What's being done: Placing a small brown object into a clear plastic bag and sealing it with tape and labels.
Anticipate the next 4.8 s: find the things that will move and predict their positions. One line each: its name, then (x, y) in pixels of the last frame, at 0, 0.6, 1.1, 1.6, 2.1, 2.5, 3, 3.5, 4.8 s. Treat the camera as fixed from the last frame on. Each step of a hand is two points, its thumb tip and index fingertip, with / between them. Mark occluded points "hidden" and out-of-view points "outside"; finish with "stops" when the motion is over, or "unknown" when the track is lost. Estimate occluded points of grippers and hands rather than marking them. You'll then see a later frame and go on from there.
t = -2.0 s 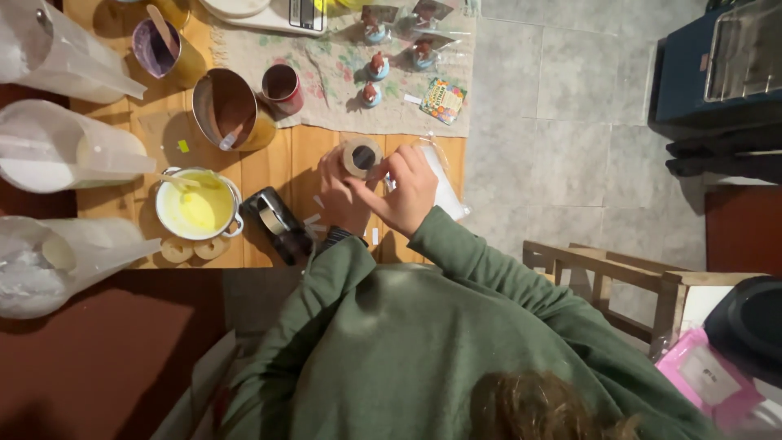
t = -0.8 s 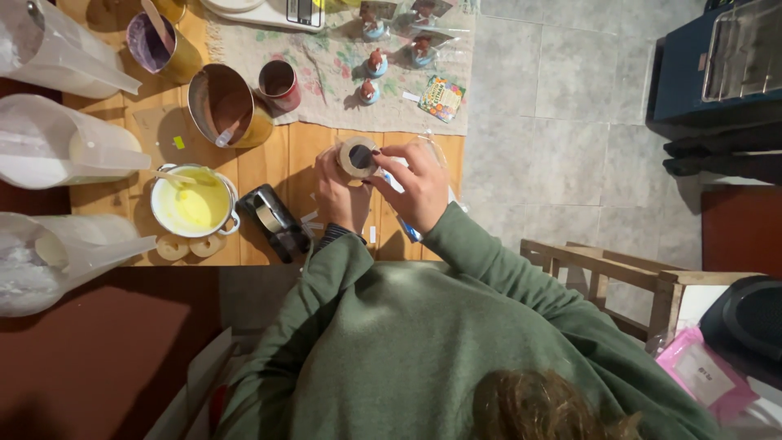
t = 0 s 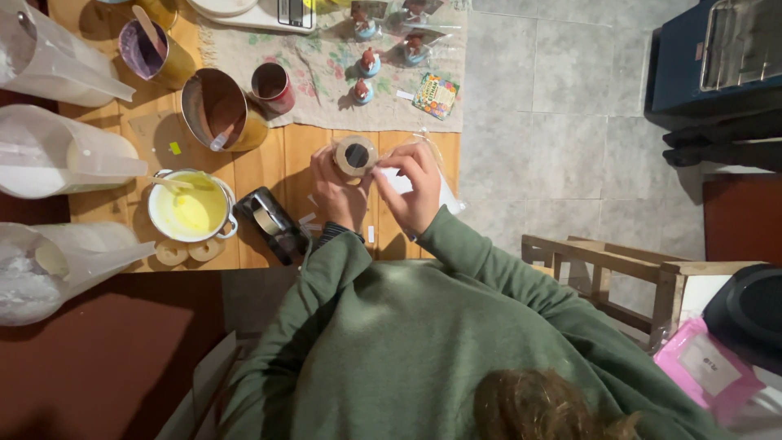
brown cylinder in clear plastic bag: (354, 158) (359, 155) (356, 159) (356, 156) (354, 159) (352, 158) (354, 155) (349, 160) (321, 158)
left hand: (373, 169)/(336, 146) (367, 182)/(365, 168) (361, 180)/(358, 173) (364, 176)/(362, 167) (342, 151)/(336, 136) (332, 153)/(326, 139) (360, 179)/(358, 164) (360, 182)/(316, 141) (248, 279)/(247, 276)
right hand: (374, 176)/(386, 161) (385, 172)/(373, 156) (379, 173)/(380, 167) (376, 175)/(377, 165) (369, 146)/(360, 131) (365, 148)/(365, 133) (364, 188)/(364, 178) (361, 198)/(362, 180) (273, 246)/(280, 249)

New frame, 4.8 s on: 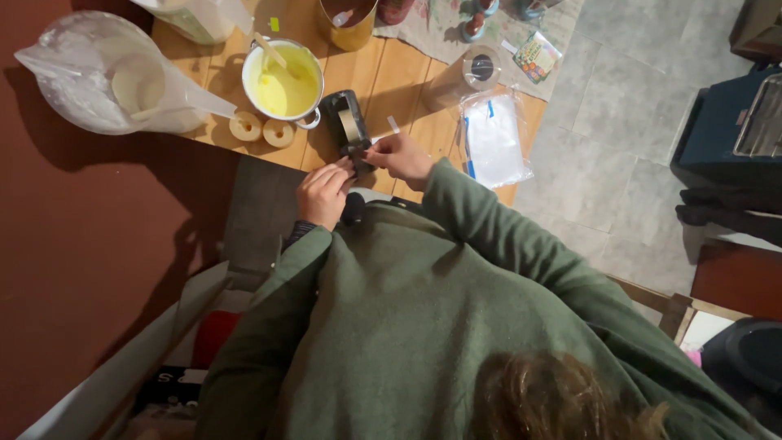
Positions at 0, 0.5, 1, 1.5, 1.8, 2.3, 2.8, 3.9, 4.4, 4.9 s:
piece of clear tape: hidden hidden (372, 172) (414, 154) (446, 140) (513, 112) (487, 87) hidden hidden hidden
left hand: (345, 177)/(348, 171) (350, 177)/(356, 169) (348, 177)/(363, 163) (350, 178)/(368, 166) (350, 177)/(366, 166) (392, 147)/(395, 130) (471, 93)/(479, 83) (488, 59)/(487, 42) (483, 51)/(489, 40) (482, 73)/(498, 50)
right hand: (367, 158)/(371, 165) (374, 180)/(376, 183) (374, 175)/(375, 181) (376, 175)/(380, 175) (376, 171)/(382, 172) (513, 117)/(524, 90) (489, 100)/(511, 63) (501, 65)/(533, 19) (507, 62)/(527, 10) (520, 77)/(543, 16)

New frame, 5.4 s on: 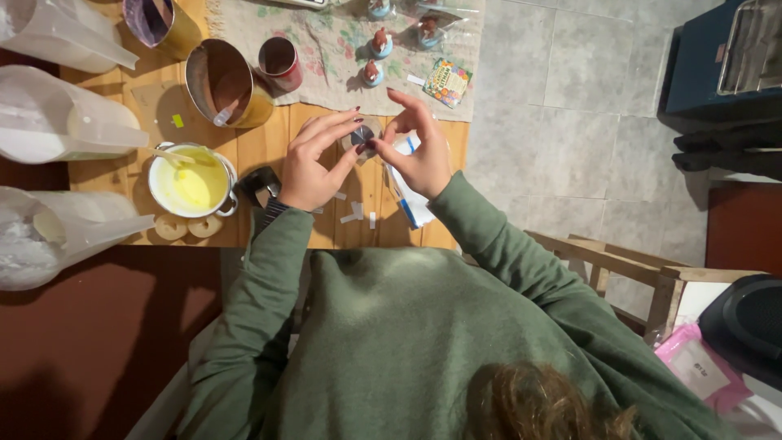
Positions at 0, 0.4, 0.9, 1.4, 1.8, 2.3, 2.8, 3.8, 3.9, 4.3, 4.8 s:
piece of clear tape: hidden (394, 107) (376, 130) (380, 124) (383, 120) (370, 130) (364, 136) hidden hidden hidden hidden
left hand: (356, 149)/(358, 124) (355, 148)/(357, 122) (359, 155)/(357, 117) (353, 146)/(358, 127) (358, 152)/(364, 126) (357, 151)/(363, 125) (357, 153)/(363, 127) (360, 153)/(362, 118) (363, 153)/(358, 108) (373, 160)/(359, 110) (373, 158)/(359, 116)
right hand: (374, 144)/(390, 91) (391, 122)/(397, 104) (383, 140)/(381, 138) (371, 147)/(383, 89) (392, 133)/(392, 130) (375, 136)/(374, 136) (366, 146)/(376, 137) (362, 130)/(389, 106) (363, 122)/(389, 102) (365, 125)/(379, 92) (368, 129)/(400, 79)

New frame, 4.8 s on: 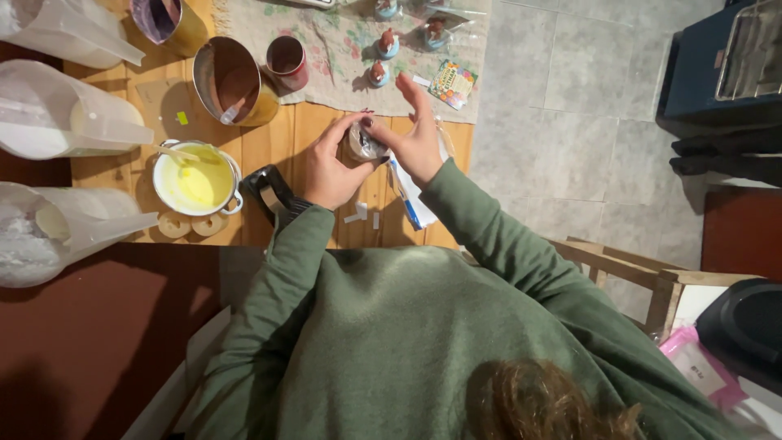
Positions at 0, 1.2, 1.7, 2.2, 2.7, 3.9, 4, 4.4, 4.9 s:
brown cylinder in clear plastic bag: (365, 142) (225, 237) stops
small white label: hidden (306, 199) (322, 251) (290, 323) (282, 379) (286, 382) (286, 384) (288, 391) (289, 390)
left hand: (377, 155)/(364, 112) (228, 239)/(223, 229) (310, 270)/(306, 259) (284, 327)/(285, 317) (270, 385)/(264, 387) (274, 393)/(261, 394) (274, 395)/(261, 399) (277, 400)/(260, 405) (277, 401)/(263, 407)
right hand: (372, 126)/(405, 76) (309, 200)/(320, 194) (336, 252)/(336, 252) (301, 315)/(305, 323) (300, 370)/(291, 381) (306, 369)/(300, 378) (308, 371)/(301, 379) (311, 369)/(304, 381) (315, 372)/(307, 380)

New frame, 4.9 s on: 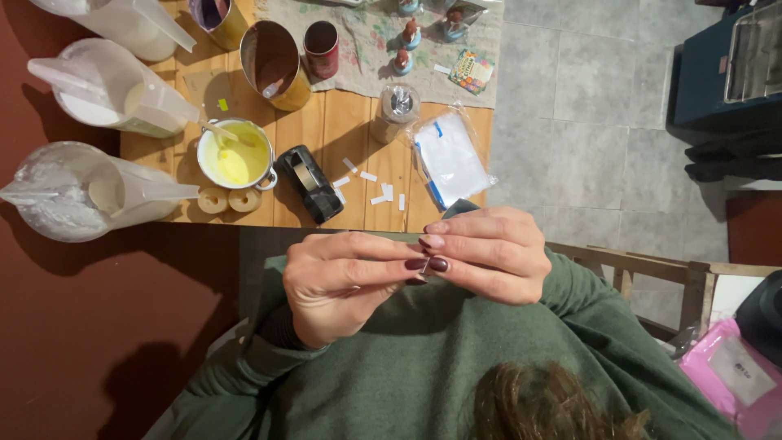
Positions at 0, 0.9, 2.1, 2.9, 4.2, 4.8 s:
small white label: (425, 265) (425, 266) (425, 268) (432, 280) stops

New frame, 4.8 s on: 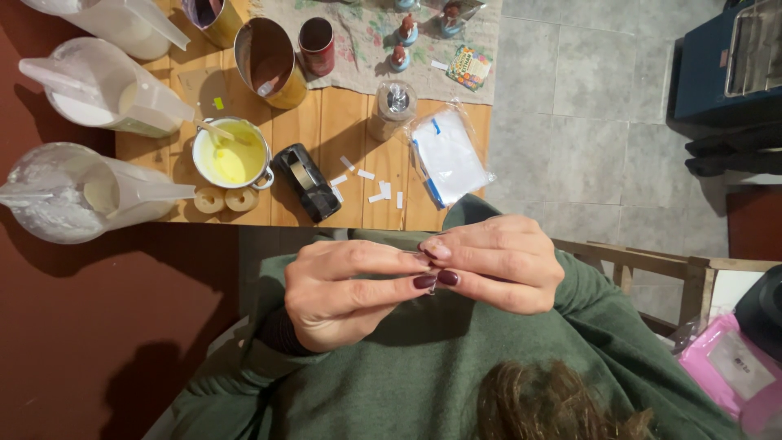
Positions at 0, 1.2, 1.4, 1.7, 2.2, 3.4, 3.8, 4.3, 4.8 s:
small white label: (434, 286) (460, 275) (492, 268) (491, 270) (438, 279) (417, 292) stops
left hand: (413, 289)/(421, 278) (442, 278)/(451, 270) (476, 272)/(487, 260) (472, 271)/(484, 262) (424, 283)/(424, 277) (406, 297)/(399, 293) stops
right hand: (441, 268)/(451, 264) (470, 264)/(479, 260) (500, 259)/(510, 255) (500, 264)/(514, 259) (457, 272)/(460, 268) (434, 280)/(434, 277) stops

